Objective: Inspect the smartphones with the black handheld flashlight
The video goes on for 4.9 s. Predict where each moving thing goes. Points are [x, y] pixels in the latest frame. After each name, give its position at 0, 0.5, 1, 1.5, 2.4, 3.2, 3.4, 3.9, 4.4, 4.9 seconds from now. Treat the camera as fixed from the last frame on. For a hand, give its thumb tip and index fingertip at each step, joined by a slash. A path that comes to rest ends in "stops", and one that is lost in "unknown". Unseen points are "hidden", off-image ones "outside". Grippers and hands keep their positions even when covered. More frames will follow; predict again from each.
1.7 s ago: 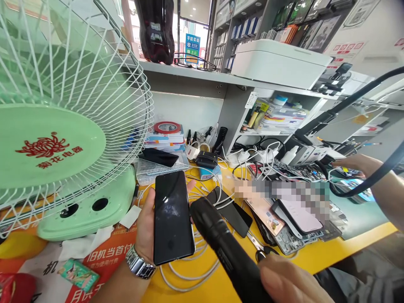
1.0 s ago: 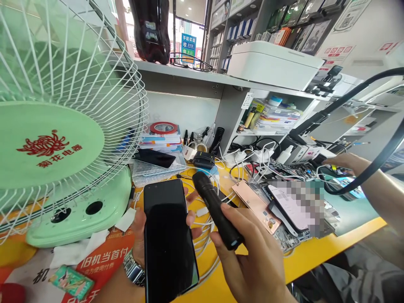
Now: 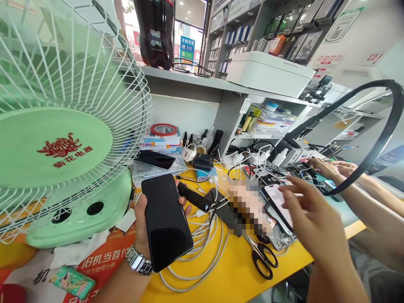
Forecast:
right hand: [285, 194]/[284, 181] [294, 208]/[294, 202] [294, 211]/[294, 204] [296, 212]/[295, 207] [296, 213]/[295, 207] [298, 214]/[297, 209] [297, 214]/[296, 209] [298, 214]/[297, 209] [296, 214]/[293, 207] [298, 214]/[296, 203]

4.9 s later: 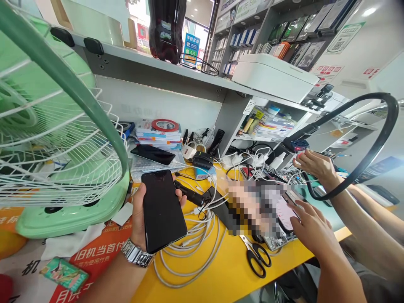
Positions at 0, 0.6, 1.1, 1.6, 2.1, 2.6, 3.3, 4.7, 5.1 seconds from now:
black smartphone: [163, 210] [163, 210] [164, 210] [167, 212] [176, 225] [175, 225] [164, 200] [173, 206] [174, 209]
black handheld flashlight: [189, 194] [189, 194] [190, 194] [195, 199] [204, 217] [212, 218] [212, 233] [243, 226] [237, 197]
left hand: [150, 183]/[170, 178] [152, 185]/[172, 179] [152, 182]/[171, 177] [158, 186]/[179, 182] [174, 191]/[194, 195] [175, 190]/[195, 195] [149, 184]/[171, 183] [162, 186]/[183, 186] [162, 182]/[184, 182]
right hand: [291, 216]/[290, 205] [290, 216]/[286, 208] [293, 213]/[291, 206] [216, 223]/[217, 200] [205, 229]/[207, 213] [211, 228]/[213, 215] [216, 251]/[218, 236] [260, 236]/[248, 220] [251, 206]/[246, 193]

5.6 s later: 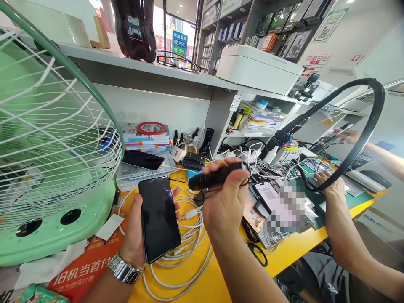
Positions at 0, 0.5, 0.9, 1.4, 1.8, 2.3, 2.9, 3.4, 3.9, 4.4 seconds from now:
black smartphone: [159, 219] [158, 215] [158, 214] [157, 215] [159, 210] [162, 205] [163, 202] [163, 211] [159, 217] [153, 225]
black handheld flashlight: [218, 177] [232, 160] [226, 161] [215, 164] [216, 165] [219, 166] [220, 167] [223, 160] [176, 201] [183, 206]
left hand: [145, 192]/[173, 190] [149, 191]/[168, 189] [144, 193]/[166, 190] [146, 196]/[163, 193] [146, 198]/[164, 191] [147, 196]/[160, 184] [158, 194]/[167, 190] [145, 201]/[164, 188] unknown
right hand: [245, 167]/[224, 166] [275, 132]/[243, 155] [265, 133]/[239, 158] [251, 131]/[225, 161] [254, 138]/[223, 162] [258, 140]/[210, 141] [261, 141]/[225, 161] [265, 111]/[231, 154] [162, 219]/[165, 195] [263, 213]/[267, 203]

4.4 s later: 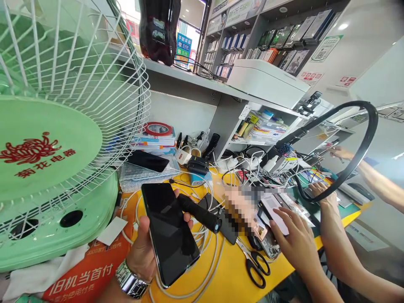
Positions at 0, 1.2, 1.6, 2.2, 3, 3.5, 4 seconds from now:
black smartphone: [170, 232] [162, 230] [164, 224] [166, 207] [160, 220] hidden hidden
black handheld flashlight: [199, 213] [195, 209] [209, 174] [221, 159] [233, 146] [202, 190] [202, 219]
left hand: [146, 217]/[173, 195] [134, 207]/[169, 196] [137, 206]/[167, 189] [153, 197]/[169, 187] [140, 200]/[159, 188] unknown
right hand: [269, 222]/[271, 212] [197, 223]/[195, 199] [219, 164]/[205, 162] [252, 128]/[225, 152] [259, 119]/[224, 152] [183, 205]/[188, 188] [197, 263]/[196, 212]

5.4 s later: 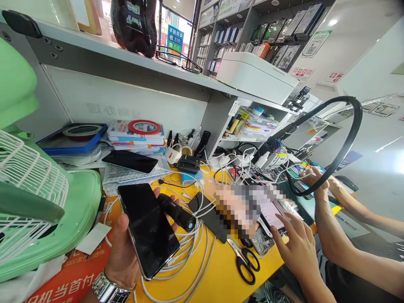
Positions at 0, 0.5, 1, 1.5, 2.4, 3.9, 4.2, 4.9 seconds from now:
black smartphone: [148, 228] [147, 228] [148, 227] [147, 229] [149, 211] [157, 217] [159, 217] [164, 220]
black handheld flashlight: [176, 212] [176, 212] [176, 211] [176, 213] [207, 154] [209, 157] [207, 157] [225, 155]
left hand: [125, 208]/[159, 189] [121, 209]/[156, 188] [118, 210]/[152, 190] [118, 208]/[153, 189] [136, 201]/[150, 193] [159, 206]/[162, 200] [152, 203]/[167, 199] [167, 208]/[164, 192]
right hand: [272, 228]/[277, 216] [268, 224]/[272, 213] [272, 224]/[275, 213] [209, 235]/[210, 212] [235, 121]/[201, 140] [219, 120]/[201, 161] [219, 118]/[202, 160] [252, 125]/[221, 148]

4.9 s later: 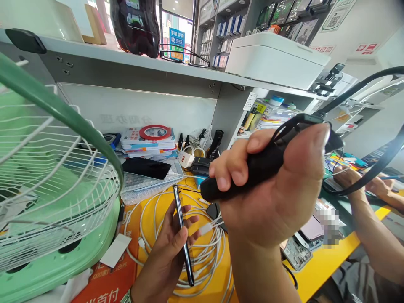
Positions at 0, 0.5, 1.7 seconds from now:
black smartphone: [184, 235] [186, 229] [166, 230]
black handheld flashlight: [262, 166] [266, 167] [274, 168]
left hand: [186, 222]/[181, 201] [177, 216]/[192, 213] [178, 226]/[180, 220]
right hand: [300, 121]/[257, 157] [314, 124]/[256, 163] unknown

